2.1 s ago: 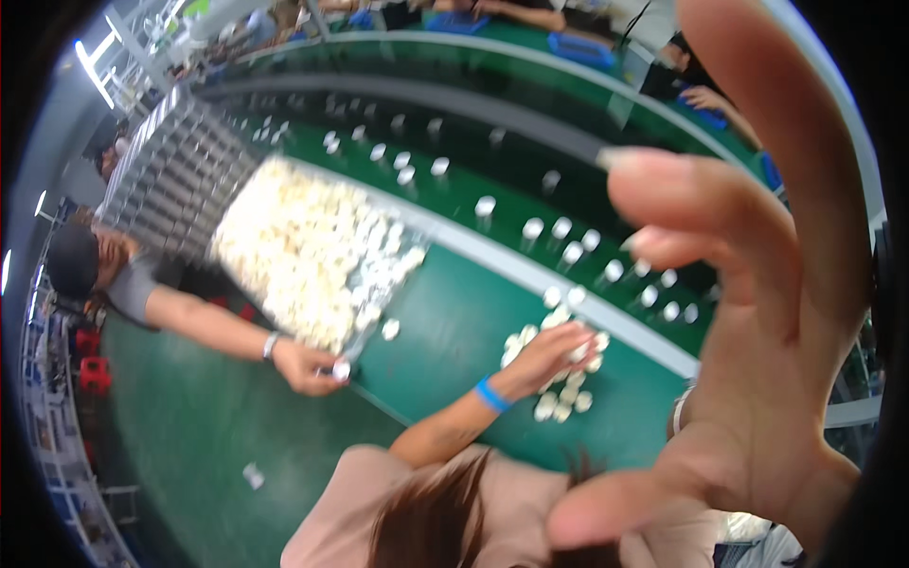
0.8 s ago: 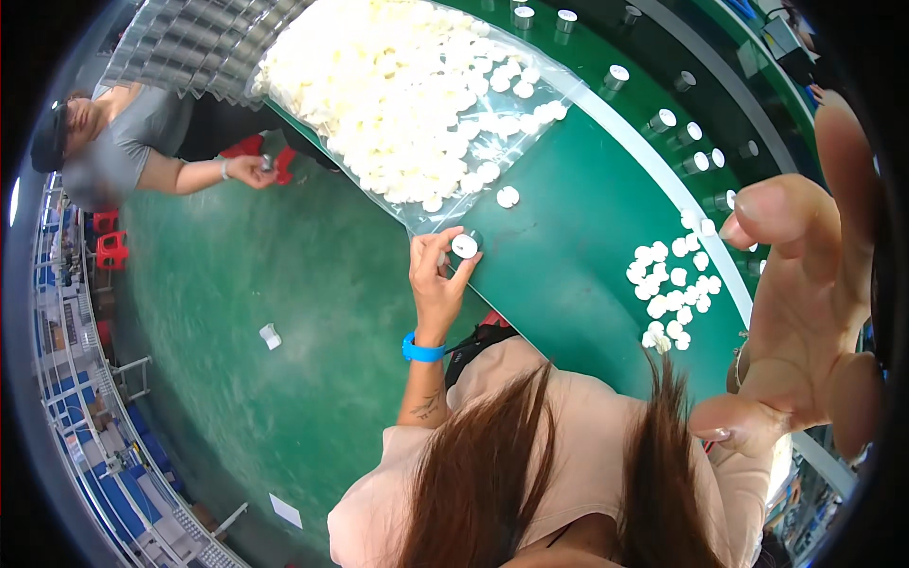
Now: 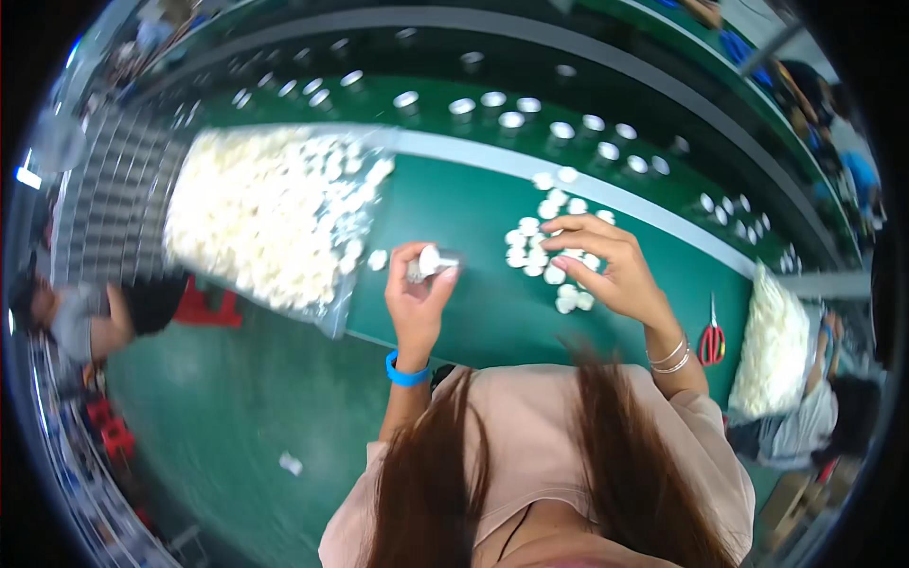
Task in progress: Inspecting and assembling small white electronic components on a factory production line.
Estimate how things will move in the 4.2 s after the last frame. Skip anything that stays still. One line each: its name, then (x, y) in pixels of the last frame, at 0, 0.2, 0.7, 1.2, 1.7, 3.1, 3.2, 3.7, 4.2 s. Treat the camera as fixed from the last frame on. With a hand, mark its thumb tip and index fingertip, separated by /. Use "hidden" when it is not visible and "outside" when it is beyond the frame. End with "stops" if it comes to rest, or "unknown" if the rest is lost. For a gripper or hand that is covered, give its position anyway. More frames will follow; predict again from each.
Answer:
small silver cylinder housing: (439, 261) (501, 255) (579, 252) (596, 193) (680, 153) (602, 227) (597, 226) (643, 310) (636, 291)
red-handled scissors: (712, 338) (712, 338) (693, 310) (648, 271) (674, 238) (663, 276) (696, 271) (689, 281) (689, 281)
white round cap: (429, 260) (506, 264) (545, 229) (587, 190) (660, 158) (598, 227) (592, 225) (639, 314) (691, 284)
left hand: (447, 271)/(429, 246) (448, 254)/(460, 238) (512, 250)/(513, 220) (544, 206)/(531, 174) (575, 175)/(590, 138) (573, 246)/(581, 222) (572, 246)/(578, 221) (606, 334)/(620, 313) (620, 313)/(618, 302)
right hand: (566, 267)/(555, 254) (676, 274)/(687, 254) (689, 310)/(692, 298) (639, 291)/(631, 255) (659, 259)/(664, 235) (665, 285)/(659, 272) (686, 285)/(691, 269) (623, 331)/(626, 308) (675, 288)/(681, 287)

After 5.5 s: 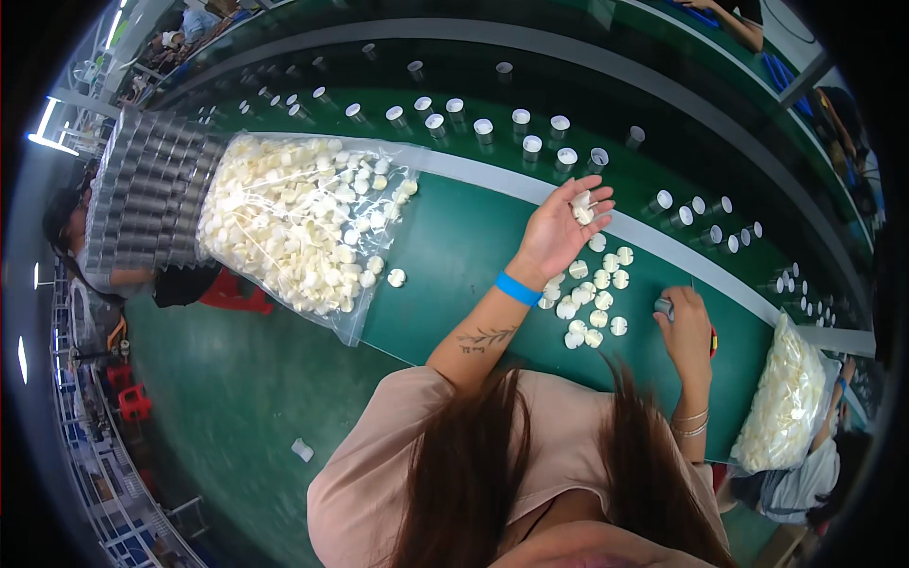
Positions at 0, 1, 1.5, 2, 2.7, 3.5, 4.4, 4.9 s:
white round cap: (582, 214) (606, 156) (596, 169) (569, 117) (546, 120) (540, 110) stops
white round cap: (581, 200) (588, 176) (571, 183) (543, 178) (539, 172) (537, 177) (625, 212) (670, 185)
left hand: (572, 183)/(600, 181) (561, 182)/(581, 170) (571, 202)/(579, 196) (535, 178)/(551, 183) (535, 179)/(547, 184) (505, 168)/(543, 171) (586, 225)/(589, 212) (581, 218)/(585, 207)
right hand: (662, 315)/(669, 292) (602, 205)/(600, 191) (587, 221)/(588, 207) (571, 153)/(570, 127) (552, 151)/(548, 143) (554, 152)/(551, 143) (603, 244)/(605, 230) (646, 208)/(654, 195)

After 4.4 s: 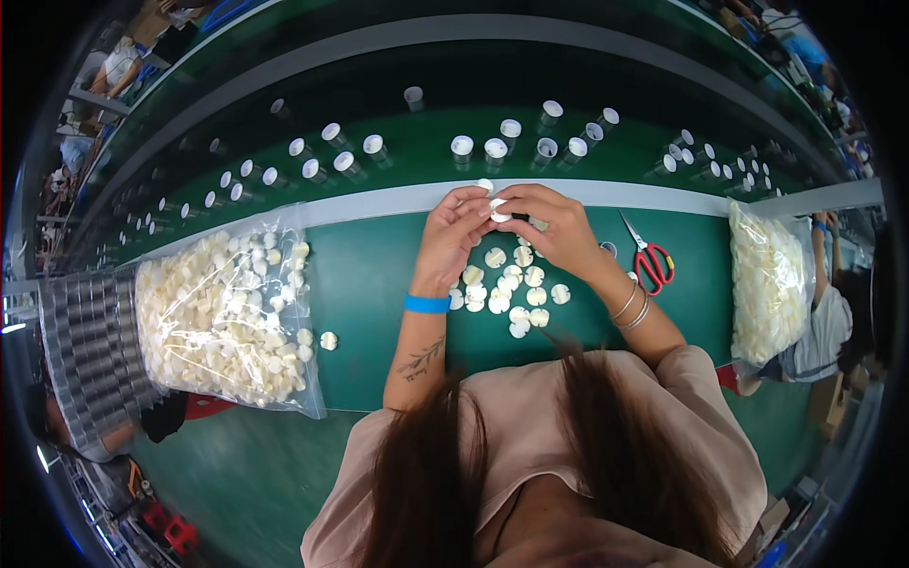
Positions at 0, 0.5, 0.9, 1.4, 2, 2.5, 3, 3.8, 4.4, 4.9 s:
white round cap: (500, 210) (546, 146) (528, 144) (516, 146) (500, 147) (450, 146) stops
white round cap: hidden hidden hidden hidden (537, 221) (537, 221) (543, 237) (527, 206) (507, 125) (490, 127)
white round cap: hidden (503, 221) (503, 221) (503, 221) (503, 221) (503, 221) (508, 223) (492, 225) (480, 227) (479, 227)
right hand: (508, 223)/(503, 209) (542, 161)/(546, 143) (530, 157)/(534, 146) (519, 160)/(519, 152) (505, 164)/(502, 158) (531, 180)/(521, 165) (536, 243)/(532, 226) (536, 225)/(534, 210) (514, 131)/(511, 116) (496, 136)/(496, 132)

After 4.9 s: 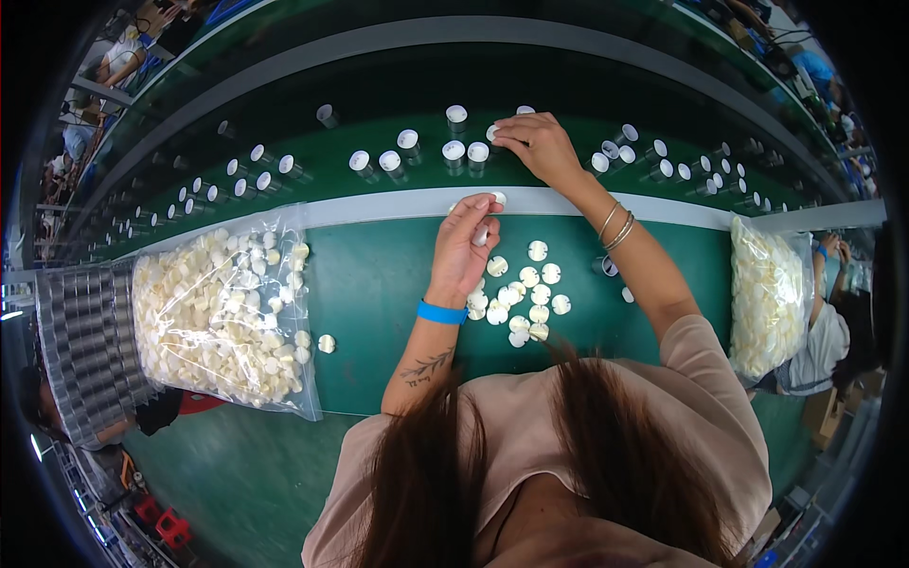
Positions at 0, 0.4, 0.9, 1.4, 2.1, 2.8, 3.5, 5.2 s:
small silver cylinder housing: (606, 266) (606, 266) (606, 266) (606, 266) (606, 266) (601, 267) (601, 268) (425, 132)
white round cap: (494, 133) (486, 134) (354, 124) stops
white round cap: (480, 236) (478, 236) (496, 225) (572, 285) (593, 283) (617, 270) (603, 266) (429, 128)
left hand: (480, 204)/(490, 198) (479, 204)/(490, 199) (472, 197)/(512, 197) (567, 261)/(597, 264) (597, 296)/(592, 275) (598, 286)/(593, 239) (596, 282)/(600, 231) (450, 146)/(434, 126)
right hand: (500, 142)/(500, 138) (491, 151)/(488, 141) (498, 268)/(491, 249) (572, 302)/(580, 291) (614, 302)/(619, 288) (626, 283)/(635, 246) (610, 278)/(615, 262) (627, 289)/(629, 277)

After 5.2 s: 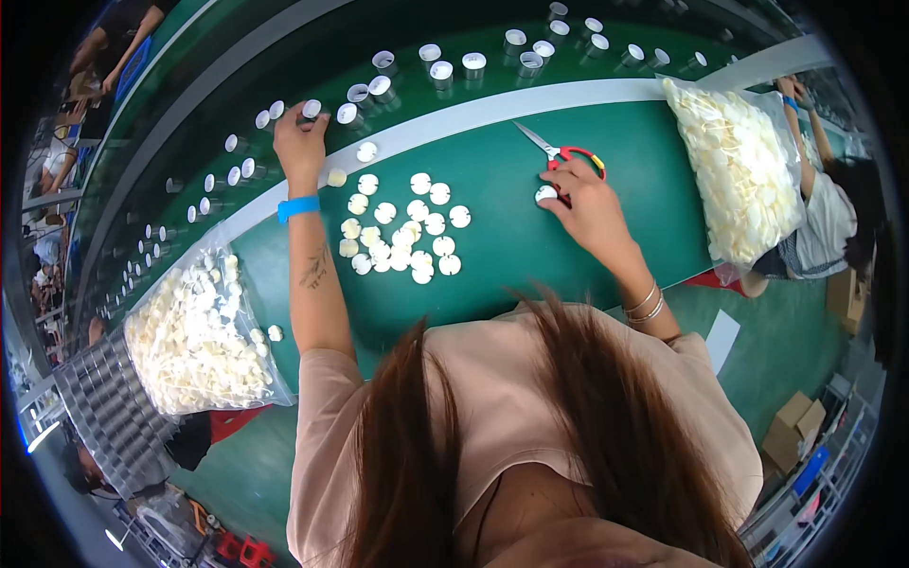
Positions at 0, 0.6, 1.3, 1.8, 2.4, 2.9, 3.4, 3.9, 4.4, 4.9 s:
white round cap: (545, 195) (390, 134) (338, 77) (318, 85) (313, 93) (255, 128) stops
white round cap: (420, 183) (420, 183) (420, 183) (420, 183) (420, 183) (415, 185) (361, 155) (305, 157) (311, 149) (322, 147)
small silver cylinder housing: (359, 97) (359, 97) (359, 97) (359, 97) (359, 97) (359, 97) (359, 97) (359, 97) (300, 129) (333, 126)
left hand: (326, 118)/(307, 107) (403, 143)/(405, 128) (378, 157)/(376, 147) (379, 158)/(378, 148) (379, 161)/(378, 151) (374, 151)/(374, 143) (371, 149)/(380, 136) (320, 161)/(320, 148) (291, 144)/(278, 125) (332, 133)/(311, 127)
right hand: (549, 197)/(548, 183) (423, 136)/(411, 123) (373, 76)/(364, 65) (361, 82)/(356, 75) (351, 79)/(353, 74) (429, 182)/(429, 170) (392, 138)/(384, 134) (333, 156)/(325, 143) (345, 147)/(335, 129) (353, 147)/(339, 128)

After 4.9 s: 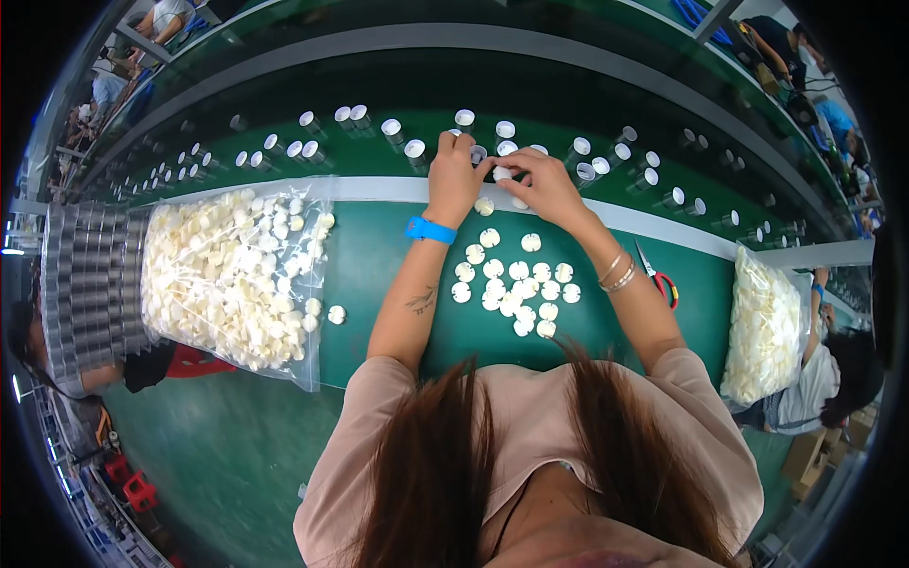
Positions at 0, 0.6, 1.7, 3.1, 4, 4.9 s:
white round cap: (501, 173) (481, 152) (439, 150) (399, 152) stops
small silver cylinder housing: (477, 155) (465, 158) (436, 155) (400, 158) stops
white round cap: (520, 202) (520, 202) hidden (573, 223) (555, 214) (484, 158)
left hand: (487, 162)/(473, 146) (475, 170)/(464, 148) (434, 167)/(428, 143) outside (554, 227)/(547, 210) (531, 223)/(535, 212)
right hand: (506, 186)/(502, 163) (483, 163)/(479, 146) (446, 165)/(444, 159) (578, 234)/(576, 219) (560, 228)/(563, 203) (493, 166)/(476, 156)

